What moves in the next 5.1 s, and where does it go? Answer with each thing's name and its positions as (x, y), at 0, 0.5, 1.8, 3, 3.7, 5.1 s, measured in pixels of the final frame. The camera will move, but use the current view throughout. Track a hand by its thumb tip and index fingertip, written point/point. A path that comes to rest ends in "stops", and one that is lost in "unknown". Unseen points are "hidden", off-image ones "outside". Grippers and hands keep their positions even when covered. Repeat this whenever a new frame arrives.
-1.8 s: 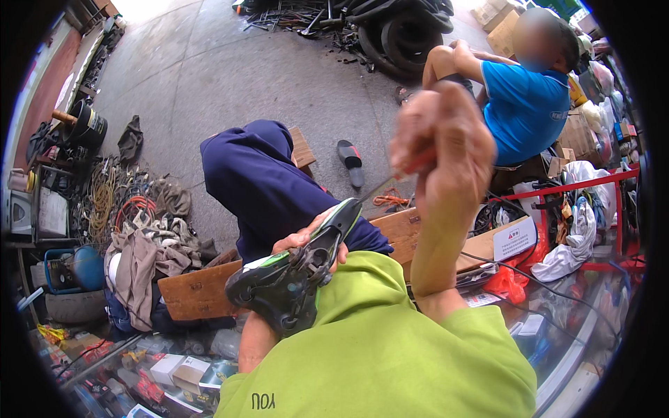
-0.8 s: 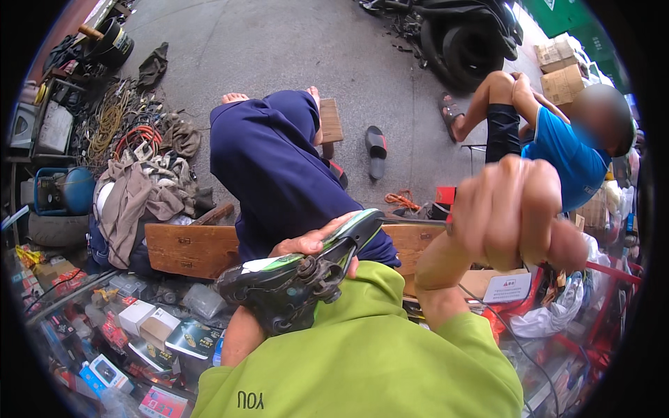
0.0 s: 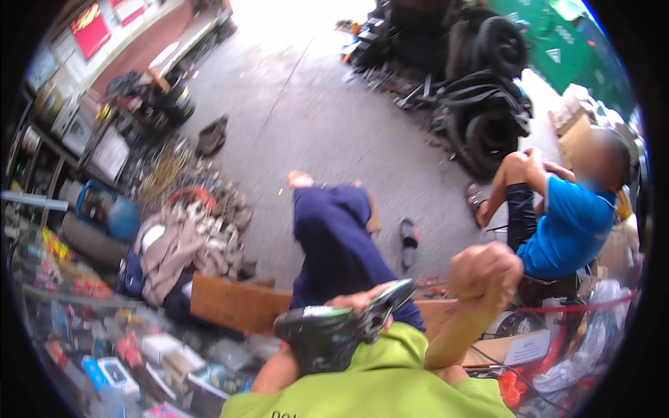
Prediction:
black and green bicycle saddle: (340, 328) (337, 324) (335, 326) (338, 328) (339, 329) (363, 304)
long red-handled screwdriver: (447, 284) (458, 292) (470, 290) (465, 301) (462, 314) (458, 318)
left hand: (364, 300)/(397, 294) (362, 295)/(394, 292) (358, 293)/(393, 289) (371, 299)/(399, 284) (363, 318)/(385, 297) (372, 257)/(367, 235)
right hand: (517, 266)/(488, 282) (519, 268)/(486, 292) (544, 264)/(510, 277) (473, 318)/(502, 310) (476, 330)/(473, 309) (490, 339)/(476, 329)

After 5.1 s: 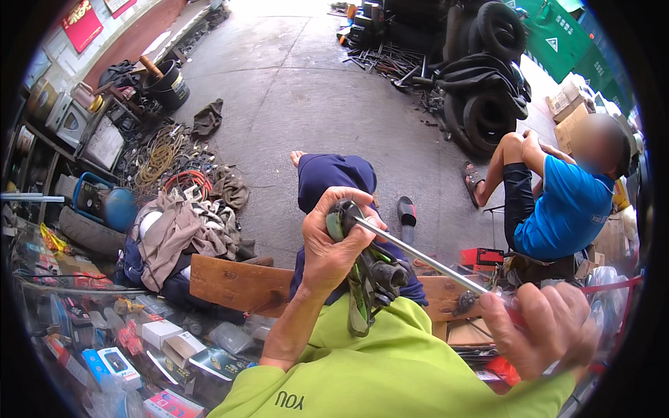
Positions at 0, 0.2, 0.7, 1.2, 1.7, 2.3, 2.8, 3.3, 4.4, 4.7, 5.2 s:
black and green bicycle saddle: (366, 272) (369, 278) (372, 277) (369, 284) (363, 284) (359, 284) (358, 283) stops
long red-handled screwdriver: (465, 282) (474, 288) (489, 293) (479, 301) (482, 292) (480, 291) (477, 287) (478, 283) (472, 286) (475, 277) (468, 272)
left hand: (374, 222)/(368, 201) (381, 223)/(371, 211) (391, 231)/(382, 227) (395, 235)/(382, 239) (393, 241)/(384, 237) (393, 235)/(379, 235) (387, 236)/(376, 235) (385, 234)/(374, 235) (386, 230)/(375, 229) (385, 229)/(374, 228) (373, 226)/(363, 226)
right hand: (498, 305)/(485, 290) (511, 314)/(495, 303) (518, 325)/(526, 297) (507, 324)/(509, 304) (507, 316)/(519, 285) (502, 317)/(510, 292) (508, 296)/(506, 302) (503, 300)/(510, 287) (497, 303)/(510, 282) (497, 303)/(506, 284) (491, 297)/(501, 278)

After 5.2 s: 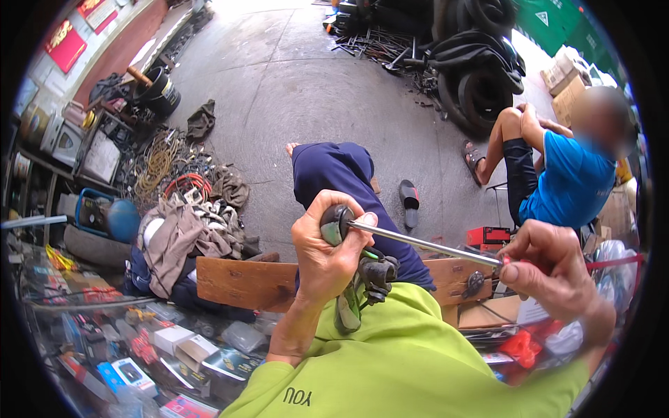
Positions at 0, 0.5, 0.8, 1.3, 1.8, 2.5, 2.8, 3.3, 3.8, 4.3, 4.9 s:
black and green bicycle saddle: (358, 270) (356, 270) (356, 271) (362, 270) (362, 268) (340, 252) (315, 263) (320, 261) (319, 249) (357, 258) (266, 223)
long red-handled screwdriver: (473, 257) (465, 258) (466, 257) (475, 256) (469, 264) (458, 237) (486, 234) (485, 240) (431, 236) (411, 162) (422, 235)
left hand: (371, 215)/(360, 215) (366, 211)/(354, 210) (364, 212)/(352, 211) (374, 211)/(362, 210) (373, 206)/(363, 207) (345, 255)/(357, 238) (253, 220)/(309, 208) (255, 211)/(310, 200) (229, 236)/(287, 199) (282, 269)/(349, 254) (275, 267)/(304, 215)
right hand: (498, 284)/(508, 262) (496, 280)/(506, 253) (494, 279)/(507, 252) (502, 282)/(518, 256) (501, 277)/(500, 268) (504, 253)/(498, 230) (521, 264)/(517, 235) (508, 268)/(513, 243) (420, 265)/(409, 286) (398, 220)/(410, 225) (432, 264)/(438, 232)

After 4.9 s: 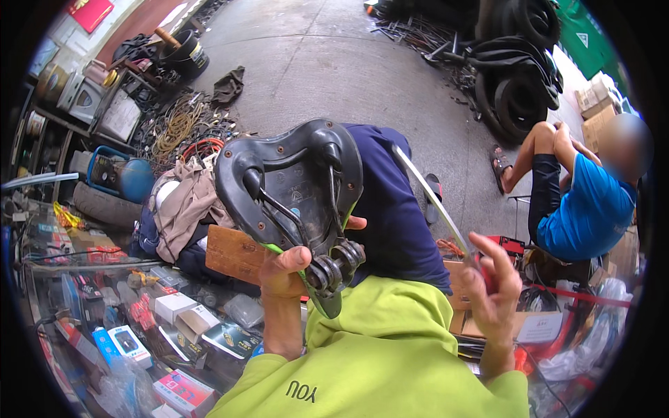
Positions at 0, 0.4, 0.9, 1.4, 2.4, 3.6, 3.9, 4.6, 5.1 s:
black and green bicycle saddle: (298, 204) (294, 206) (360, 207) (365, 209) (359, 205) (370, 212) (369, 215) (371, 220) (390, 224)
long red-handled screwdriver: (458, 238) (428, 260) (458, 266) (461, 269) (462, 257) (474, 256) (484, 250) (495, 258) (495, 265)
left hand: (304, 255)/(339, 199) (330, 264)/(329, 207) (380, 263)/(377, 224) (381, 257)/(376, 231) (381, 253)/(374, 227) (388, 251)/(381, 235) (386, 260)/(384, 236) (372, 254)/(386, 235) (384, 252)/(393, 229)
right hand: (464, 270)/(474, 238) (442, 292)/(448, 261) (467, 293)/(472, 268) (475, 294)/(481, 270) (472, 286)/(482, 255) (501, 280)/(495, 255) (503, 257)/(496, 253) (520, 274)/(520, 250) (505, 287)/(522, 269)

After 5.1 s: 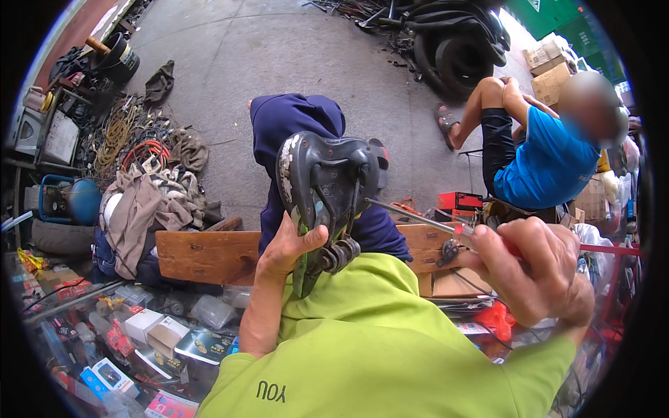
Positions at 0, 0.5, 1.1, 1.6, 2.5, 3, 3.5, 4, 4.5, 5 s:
black and green bicycle saddle: (327, 199) (329, 200) (337, 201) (345, 200) (336, 202) (339, 200) (280, 201) (314, 209) (340, 236) (340, 260)
long red-handled screwdriver: (452, 230) (447, 245) (447, 242) (455, 231) (442, 242) (445, 241) (485, 236) (397, 251) (452, 119) (382, 136)
left hand: (324, 231)/(333, 202) (338, 232)/(338, 213) (351, 234)/(340, 216) (360, 237)/(346, 212) (355, 235)/(343, 216) (357, 236)/(342, 213) (203, 218)/(318, 178) (276, 233)/(346, 210) (270, 231)/(363, 228) (231, 215)/(339, 214)
right hand: (468, 253)/(485, 232) (469, 265)/(486, 251) (487, 252)/(479, 237) (473, 246)/(487, 238) (470, 263)/(463, 245) (457, 260)/(462, 245) (518, 279)/(525, 248) (436, 278)/(432, 246) (466, 183)/(472, 164) (387, 181)/(382, 170)

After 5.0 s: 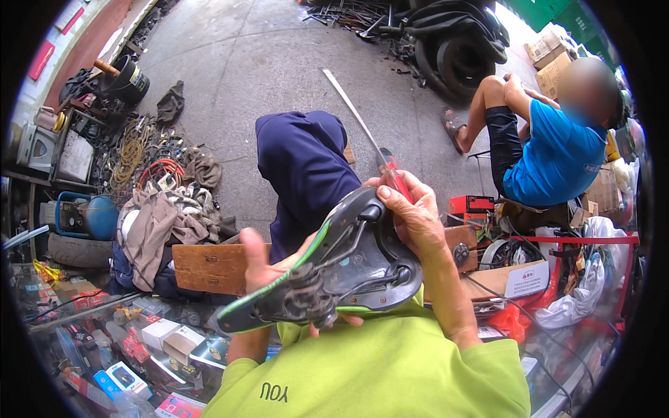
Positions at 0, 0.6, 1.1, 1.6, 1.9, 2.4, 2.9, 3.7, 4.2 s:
black and green bicycle saddle: (340, 266) (310, 196) (309, 210) (290, 220) (281, 230) (273, 229) (274, 230) stops
long red-handled screwdriver: (374, 146) (403, 184) (451, 244) (420, 243) (415, 242) (408, 232) (410, 227) (410, 227) (408, 236)
left hand: (238, 228)/(337, 223) (246, 175)/(348, 151) (275, 181)/(339, 176) (250, 189)/(316, 185) (232, 209)/(302, 196) (226, 209)/(298, 194) (228, 211)/(294, 188) (240, 208)/(303, 186) (233, 212)/(302, 186)
right hand: (382, 189)/(378, 179) (389, 214)/(387, 209) (477, 259)/(481, 251) (451, 248)/(448, 236) (444, 240)/(442, 229) (435, 233)/(434, 223) (434, 228)/(436, 219) (433, 237)/(426, 218) (439, 247)/(430, 225)

